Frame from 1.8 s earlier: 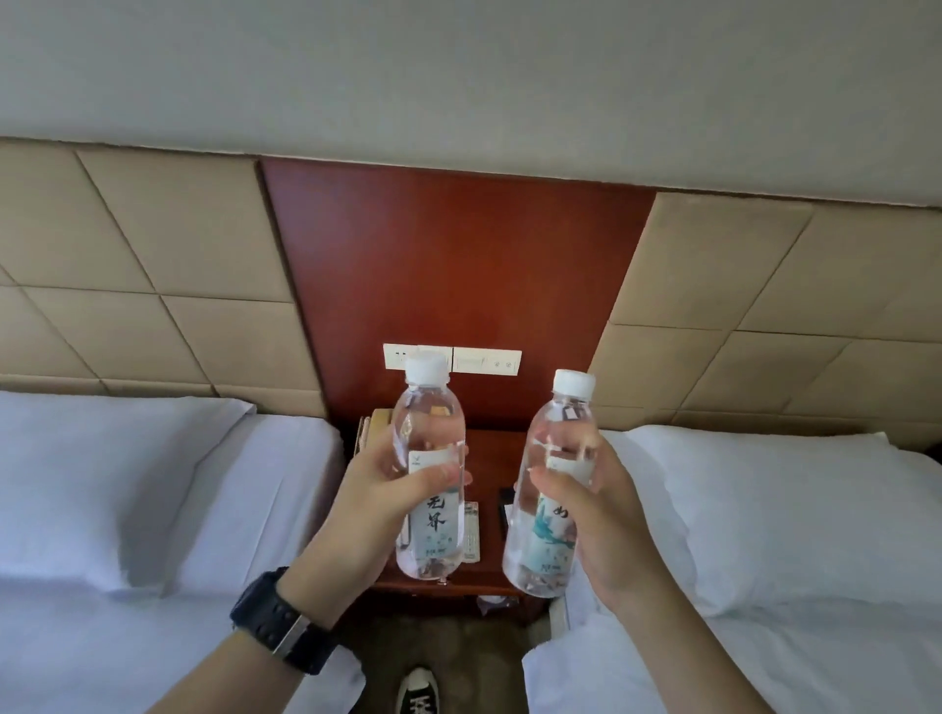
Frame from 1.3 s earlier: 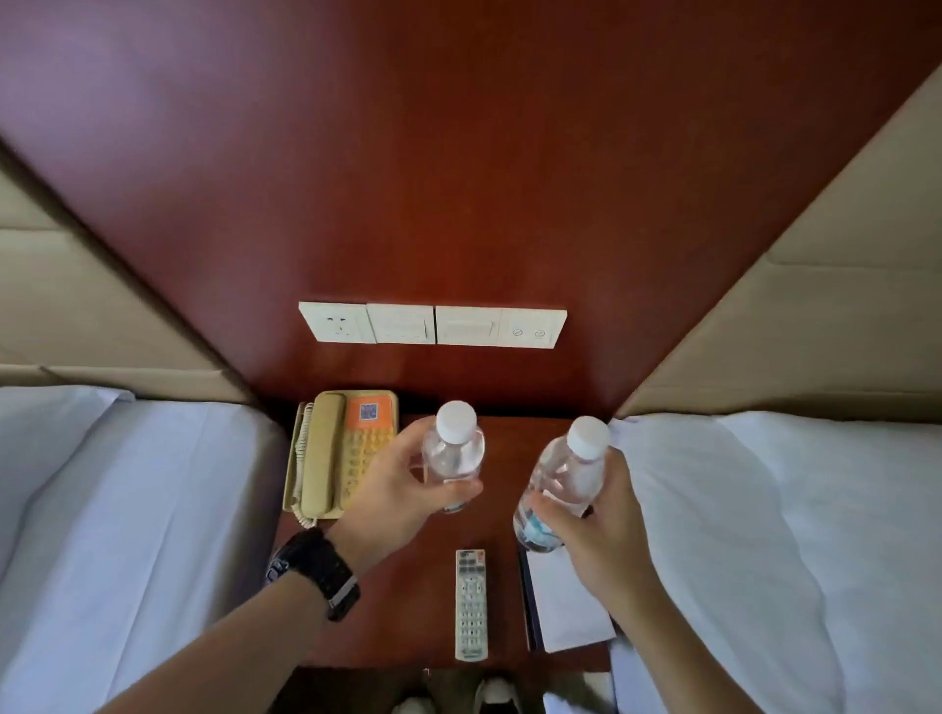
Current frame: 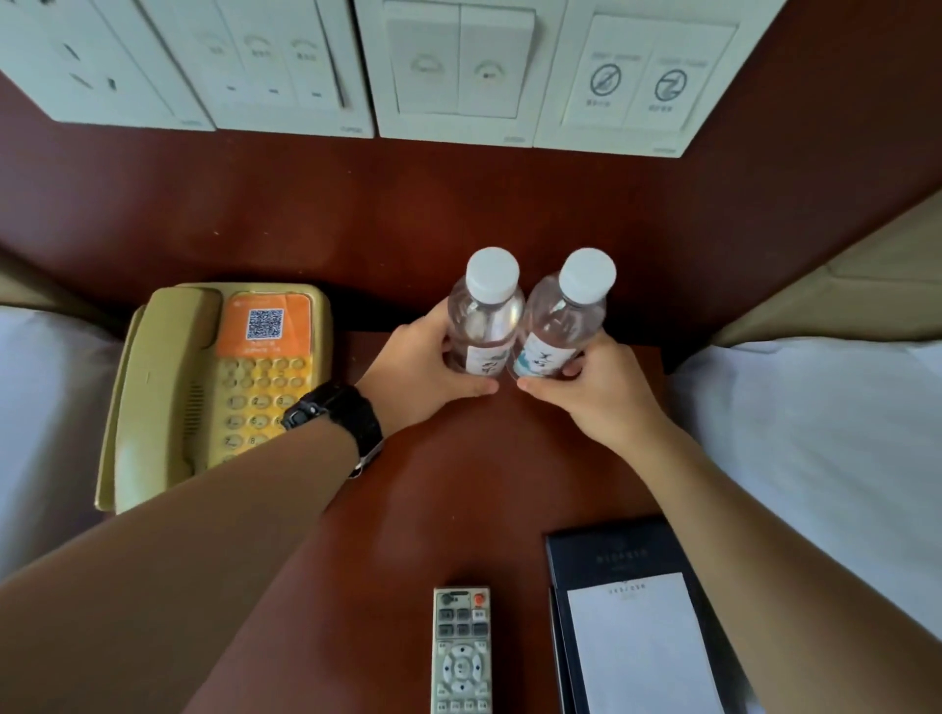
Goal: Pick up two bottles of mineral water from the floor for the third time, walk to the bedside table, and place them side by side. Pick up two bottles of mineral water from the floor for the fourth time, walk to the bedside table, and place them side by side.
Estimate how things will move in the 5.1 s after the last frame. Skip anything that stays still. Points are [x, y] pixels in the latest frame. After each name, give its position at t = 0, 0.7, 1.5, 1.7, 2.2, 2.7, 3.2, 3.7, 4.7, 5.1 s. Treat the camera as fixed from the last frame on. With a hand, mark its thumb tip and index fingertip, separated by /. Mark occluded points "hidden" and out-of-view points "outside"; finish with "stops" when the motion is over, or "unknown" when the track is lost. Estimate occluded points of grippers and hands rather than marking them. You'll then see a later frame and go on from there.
clear water bottle with white cap: [484, 321] [488, 320] [517, 286] [517, 286] [517, 286] hidden hidden hidden hidden hidden
clear water bottle with white cap: [561, 321] [564, 323] [767, 227] [767, 227] [767, 227] hidden hidden hidden hidden hidden

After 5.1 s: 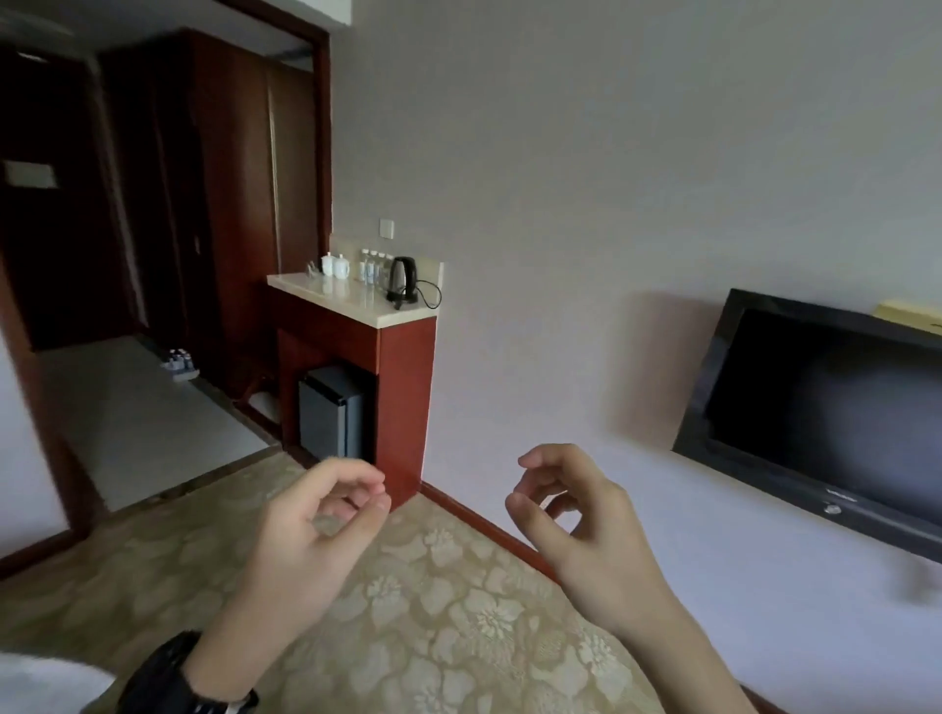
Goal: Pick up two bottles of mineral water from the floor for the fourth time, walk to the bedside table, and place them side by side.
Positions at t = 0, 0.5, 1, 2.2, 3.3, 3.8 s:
left hand: [381, 509]/[392, 492] [247, 385]/[251, 373] [214, 299]/[218, 290] [152, 222]/[147, 223] [101, 207]/[99, 208] [96, 198]/[95, 198]
right hand: [515, 504]/[517, 475] [335, 359]/[335, 347] [270, 287]/[265, 284] [178, 226]/[178, 222] [125, 211]/[126, 204] [114, 204]/[115, 200]

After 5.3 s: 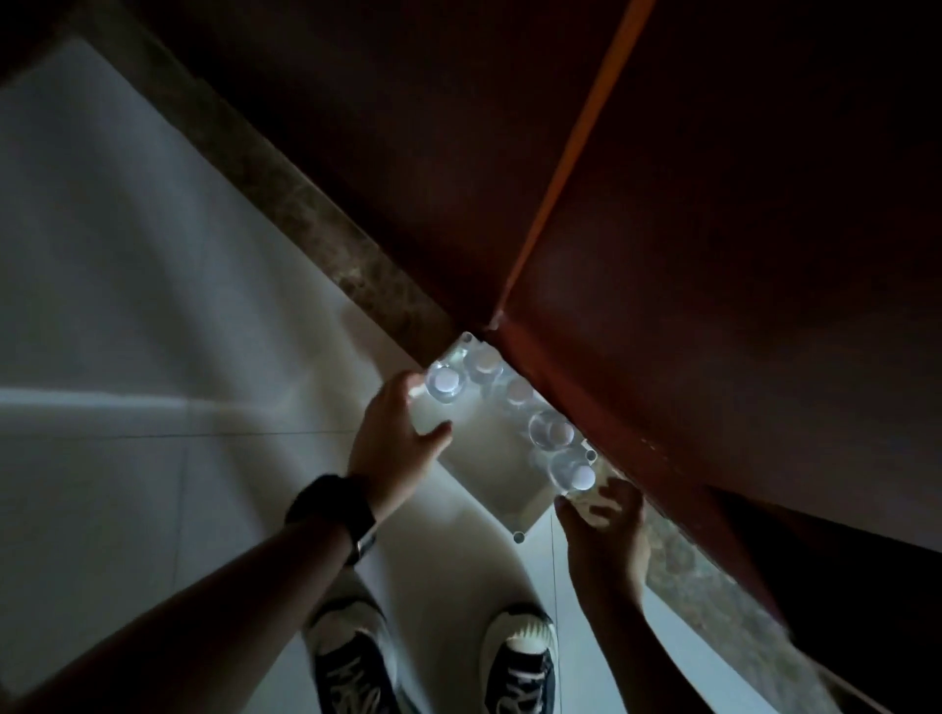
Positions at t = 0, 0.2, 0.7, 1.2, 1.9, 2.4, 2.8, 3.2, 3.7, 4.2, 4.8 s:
clear water bottle with white cap: [445, 384] [449, 385] [448, 408] hidden hidden hidden hidden hidden hidden hidden hidden
left hand: [453, 428]/[428, 382] [470, 412]/[455, 364] [474, 440]/[457, 394] unknown
right hand: [552, 501]/[594, 481] [540, 489]/[582, 455] [540, 484]/[589, 464] unknown

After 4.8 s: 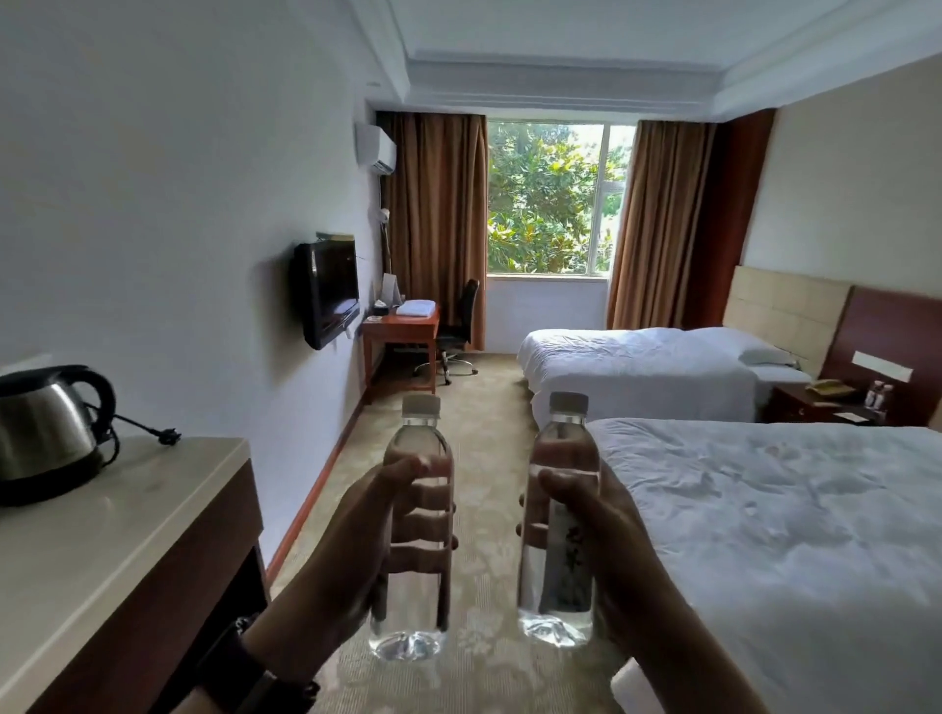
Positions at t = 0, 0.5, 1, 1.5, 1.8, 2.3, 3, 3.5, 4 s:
clear water bottle with white cap: [414, 530] [425, 357] [447, 306] [468, 277] [464, 276] [476, 265] [553, 262] [604, 263] [670, 275]
clear water bottle with white cap: [561, 523] [490, 363] [488, 313] [494, 285] [491, 278] [497, 265] [567, 269] [612, 267] [680, 279]
left hand: [429, 465]/[456, 473] [424, 328]/[443, 338] [448, 287]/[455, 298] [471, 264]/[473, 273] [464, 264]/[469, 271] [475, 259]/[481, 260] [555, 254]/[564, 261] [606, 258]/[613, 262] [672, 269]/[681, 275]
right hand: [540, 479]/[537, 459] [481, 344]/[484, 344] [481, 301]/[484, 304] [490, 276]/[492, 279] [487, 270]/[489, 273] [493, 258]/[496, 260] [567, 262]/[572, 264] [614, 263]/[619, 263] [681, 273]/[689, 277]

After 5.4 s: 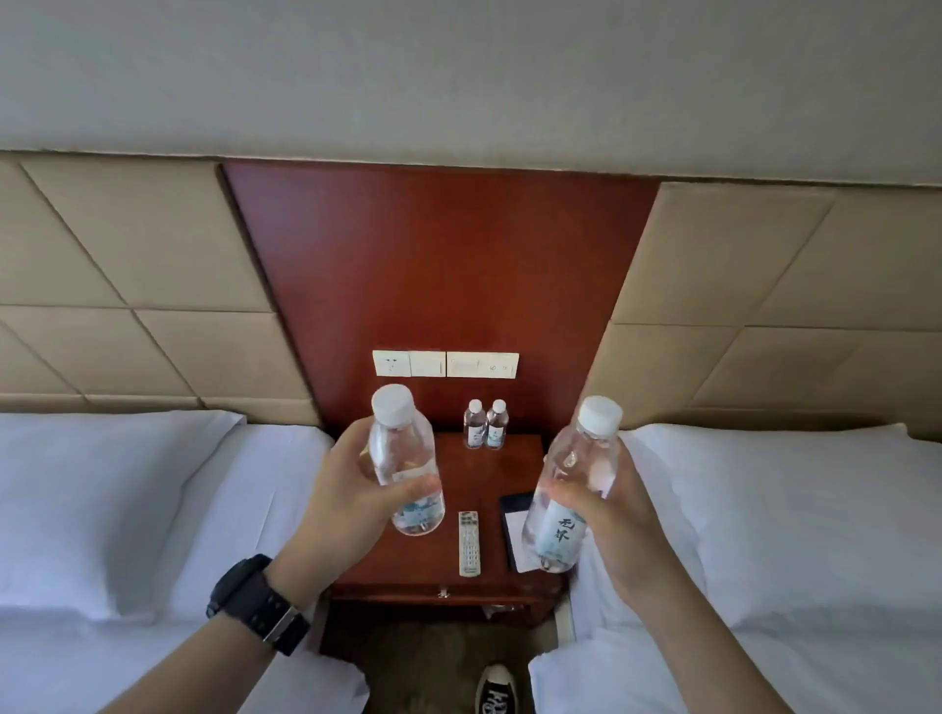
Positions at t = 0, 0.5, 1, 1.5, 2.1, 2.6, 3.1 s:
clear water bottle with white cap: [405, 464] [445, 423] [447, 443] [445, 429] stops
clear water bottle with white cap: [571, 487] [531, 435] [527, 451] [529, 437] [528, 429] stops
left hand: [434, 482]/[411, 433] [461, 436]/[448, 410] [457, 461]/[449, 432] [456, 446]/[449, 426] [455, 451]/[455, 437] stops
right hand: [545, 491]/[558, 444] [514, 443]/[527, 425] [513, 463]/[523, 441] [515, 457]/[517, 440] [511, 453]/[514, 435] stops

